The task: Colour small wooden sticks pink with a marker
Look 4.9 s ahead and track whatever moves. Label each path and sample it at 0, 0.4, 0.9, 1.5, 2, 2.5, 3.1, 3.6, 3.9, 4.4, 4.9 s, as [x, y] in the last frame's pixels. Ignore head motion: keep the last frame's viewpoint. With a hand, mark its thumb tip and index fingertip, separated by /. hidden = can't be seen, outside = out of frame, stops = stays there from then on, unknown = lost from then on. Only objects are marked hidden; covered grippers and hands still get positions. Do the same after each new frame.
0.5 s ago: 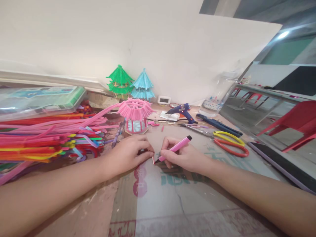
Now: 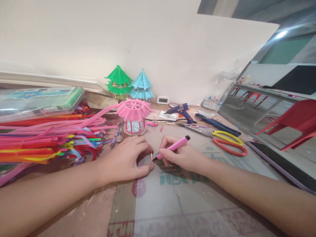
left hand: [150, 163]/[151, 155] [151, 162]/[149, 157] [150, 161]/[149, 154] [153, 163]/[152, 165] [153, 163]/[152, 165] [152, 163]/[153, 165] [153, 164]/[153, 165] [153, 164]/[153, 165] [153, 164]/[152, 165] [153, 164]/[155, 164] [153, 165]/[155, 164]
right hand: [157, 152]/[163, 154] [156, 149]/[162, 151] [156, 147]/[162, 149] stops

